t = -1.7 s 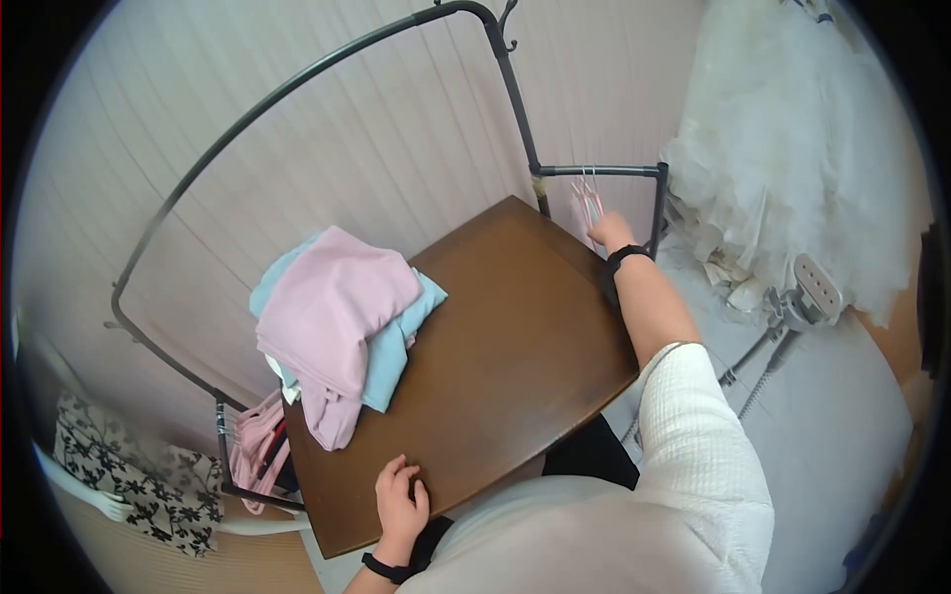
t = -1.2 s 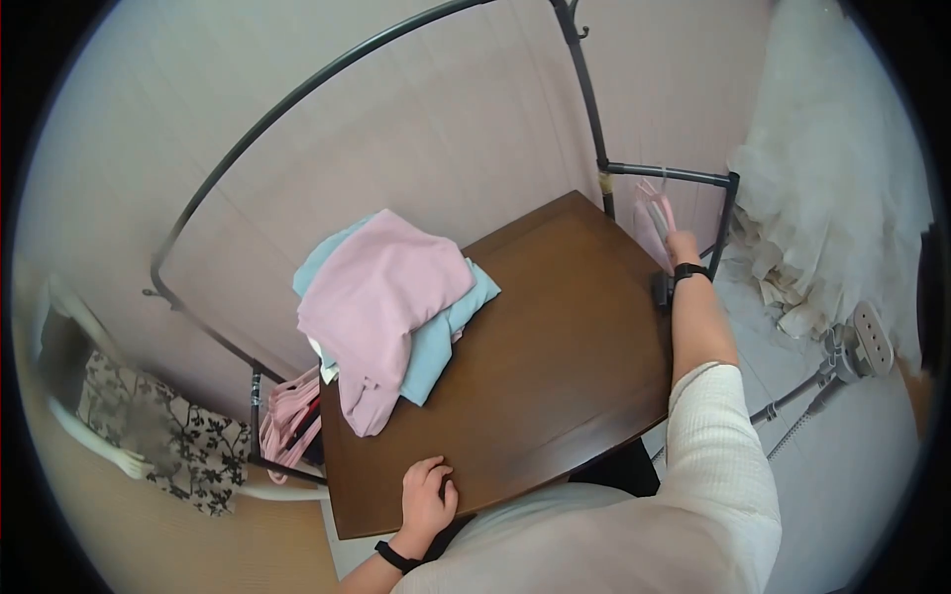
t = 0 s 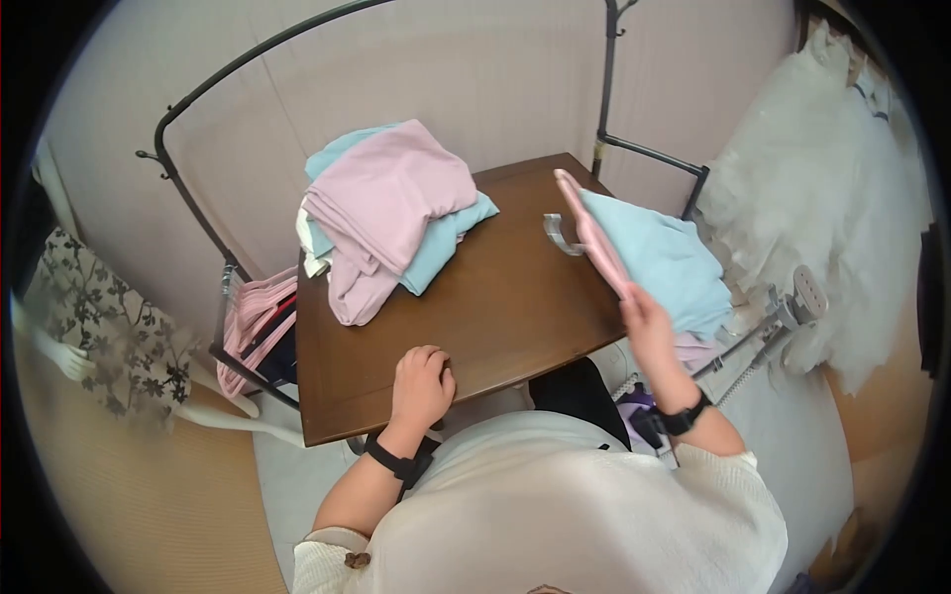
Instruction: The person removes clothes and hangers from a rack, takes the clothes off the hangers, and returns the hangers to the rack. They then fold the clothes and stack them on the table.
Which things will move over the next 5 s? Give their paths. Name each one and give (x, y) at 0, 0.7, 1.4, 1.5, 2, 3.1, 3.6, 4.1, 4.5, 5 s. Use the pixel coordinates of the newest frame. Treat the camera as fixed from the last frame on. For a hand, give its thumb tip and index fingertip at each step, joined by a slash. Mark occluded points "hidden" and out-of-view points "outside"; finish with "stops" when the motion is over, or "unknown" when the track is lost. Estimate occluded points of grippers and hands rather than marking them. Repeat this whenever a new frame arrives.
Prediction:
pink plastic hanger: (597, 242) (487, 287) (620, 172) (633, 168) (670, 199) (541, 239) (172, 380) (194, 422) (229, 356) (247, 341)
pink plastic hanger: (588, 245) (468, 308) (463, 314) stops
light blue garment: (661, 264) (568, 265) (585, 189) (586, 189) (598, 259) (375, 178) stops
pink garment: (695, 350) (630, 331) (572, 268) stops
left hand: (448, 373)/(446, 359) (444, 372)/(444, 360) (610, 319)/(602, 277) (620, 302)/(611, 274) (581, 214)/(593, 184) (523, 281)/(503, 223) (169, 430)/(178, 420) (182, 412)/(181, 406) (223, 342)/(225, 338) (180, 354)/(179, 349)
right hand: (625, 302)/(626, 289) (511, 324)/(516, 317) (634, 253)/(625, 243) (654, 267)/(648, 254) (686, 260)/(682, 259) (600, 328)/(591, 286) (522, 328)/(503, 285) (581, 296)/(578, 272) (579, 294)/(576, 279) (577, 297)/(576, 282)

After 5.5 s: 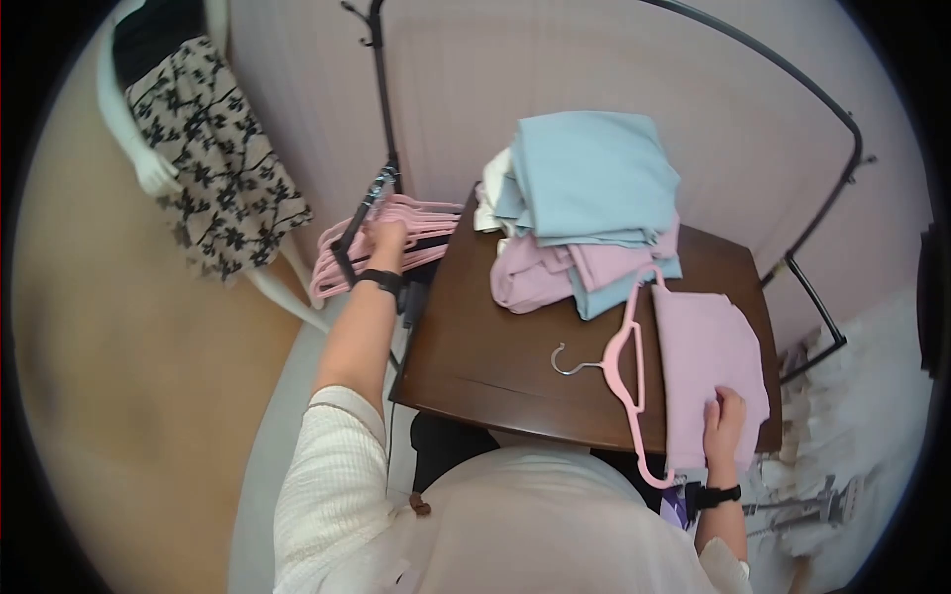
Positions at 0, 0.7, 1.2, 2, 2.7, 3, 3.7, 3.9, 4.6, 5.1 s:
pink plastic hanger: (624, 368) (629, 370) (737, 357) (757, 378) (790, 389) (783, 354) (469, 325) (249, 275) (321, 288) (365, 261)
pink garment: (709, 368) (710, 374) (739, 389) (646, 429) (387, 361) (574, 130) (588, 177) stops
left hand: (402, 219)/(370, 220) (577, 437)/(596, 426) (626, 509)/(657, 465) (711, 471)/(690, 464) (580, 313)/(585, 282) (657, 142)/(649, 116) (421, 349)/(453, 348) (204, 354)/(207, 336) (312, 266)/(318, 265) (363, 240)/(366, 237)
right hand: (718, 404)/(722, 391) (645, 441)/(662, 421) (733, 433)/(724, 439) (761, 445)/(754, 453) (778, 464)/(774, 466) (777, 436)/(770, 436) (607, 477)/(609, 438) (659, 425)/(668, 394) (670, 418)/(672, 409) (669, 419)/(671, 413)

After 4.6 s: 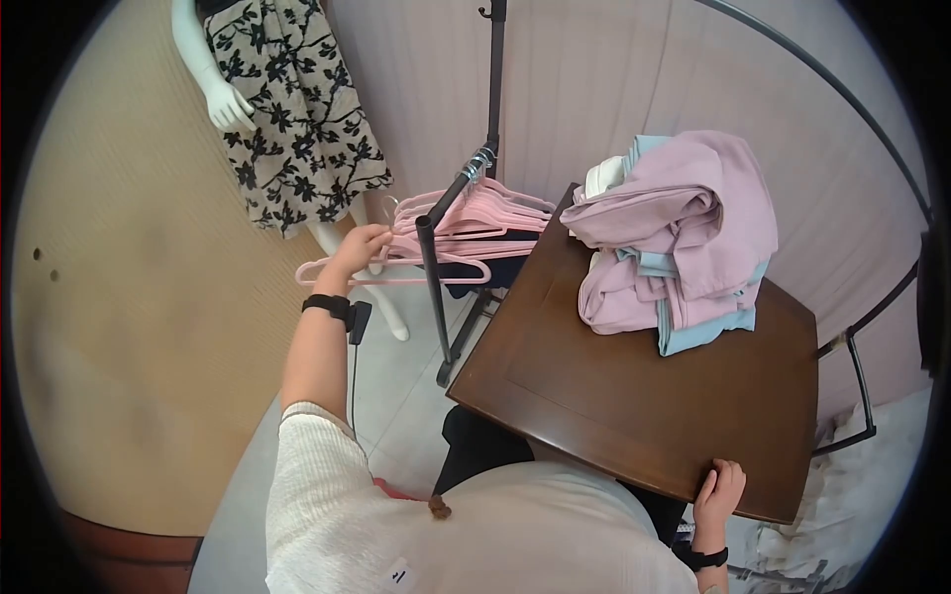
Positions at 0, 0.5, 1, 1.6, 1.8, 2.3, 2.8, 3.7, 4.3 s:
pink plastic hanger: (394, 261) (446, 242) (461, 237) hidden hidden hidden hidden hidden hidden
light blue garment: (651, 263) (651, 263) (651, 263) (651, 263) (651, 263) (651, 263) (711, 210) (885, 309) (823, 283)
pink garment: (684, 205) (684, 205) (684, 205) (750, 232) (775, 353) (845, 355) (805, 296) stops
pink garment: (706, 307) (706, 307) (706, 307) (706, 307) (706, 307) (706, 307) (706, 307) (706, 307) (696, 225)
left hand: (389, 236)/(395, 236) (448, 219)/(452, 217) (395, 186)/(392, 181) (726, 265)/(738, 250) (771, 487)/(783, 482) (691, 327)/(696, 306) (650, 293)/(642, 255) (664, 317)/(668, 293) (673, 339)/(690, 296)
right hand: (714, 473)/(718, 464) (713, 473)/(716, 467) (716, 474)/(719, 468) (718, 480)/(724, 474) (722, 455)/(750, 428) (864, 329)/(874, 315) (714, 270)/(720, 240) unknown

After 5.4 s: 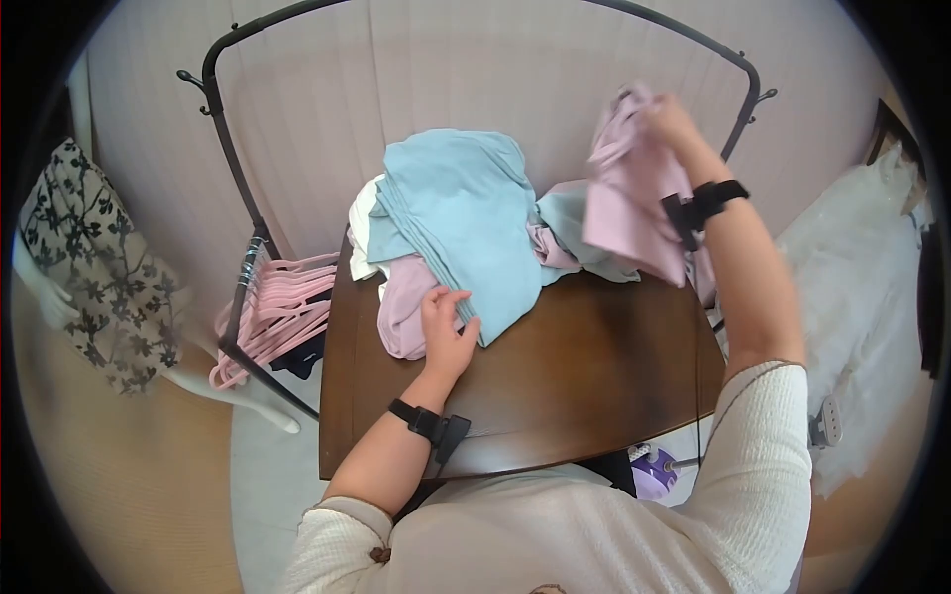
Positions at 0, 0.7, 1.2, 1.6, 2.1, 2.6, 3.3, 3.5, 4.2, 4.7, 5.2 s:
pink garment: (636, 193) (656, 267) stops
light blue garment: (464, 223) (487, 172) (601, 356) (582, 365) (593, 194) (627, 216) stops
pink garment: (404, 309) (404, 309) (404, 309) (404, 309) (404, 309) (449, 290) (585, 425) (650, 471) (679, 178) (657, 207) (657, 207)
white garment: (364, 227) (364, 227) (364, 227) (364, 227) (364, 227) (378, 236) (468, 394) (468, 394) (511, 382) (647, 394) (674, 167)
pink garment: hidden hidden hidden hidden hidden (480, 186) (498, 287) (498, 287) (498, 287) (498, 287) (478, 367)
left hand: (474, 321)/(470, 299) (491, 334)/(492, 299) (523, 382)/(530, 360) (500, 363)/(531, 347) (521, 362)/(538, 357) (527, 413)/(540, 420) (506, 375)/(496, 362) (632, 398)/(627, 366) (405, 383)/(392, 362) (511, 470)/(531, 452) (407, 396)/(375, 372)
right hand: (644, 108)/(654, 103) (573, 84)/(565, 68) (666, 299)/(648, 264) (604, 336)/(587, 303) (561, 155)/(594, 113) (459, 307)/(435, 278) (604, 391)/(607, 358) (604, 431)/(611, 374) (654, 174)/(675, 136) (613, 419)/(625, 359) (663, 141)/(668, 123)

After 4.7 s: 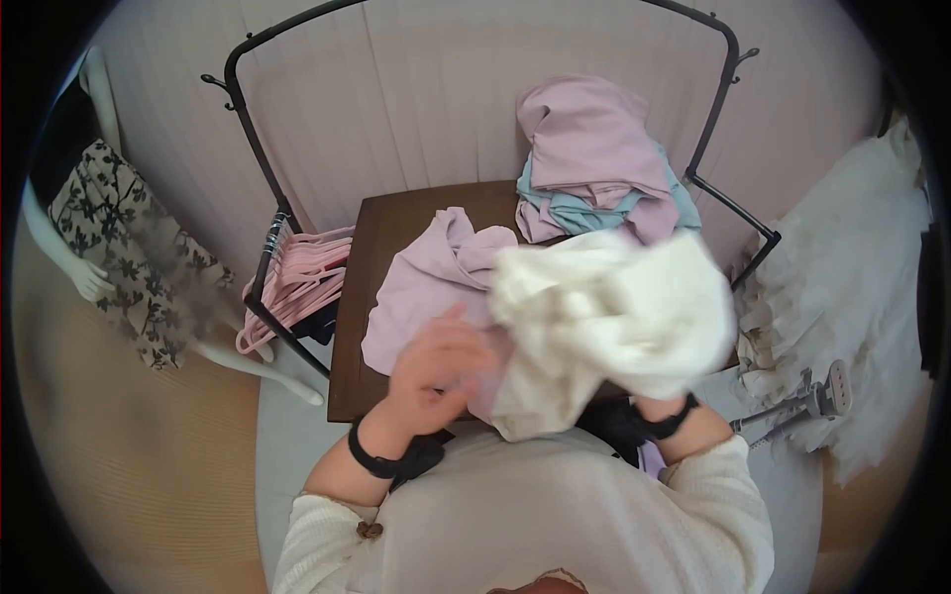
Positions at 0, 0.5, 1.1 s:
white garment: (609, 319) (646, 123) (592, 150)
pink garment: (434, 290) (474, 317) (529, 349)
left hand: (476, 383)/(490, 362) (409, 342)/(383, 324) (475, 441)/(491, 419)
right hand: (593, 358)/(603, 300) (638, 101)/(644, 86) (589, 329)/(593, 286)

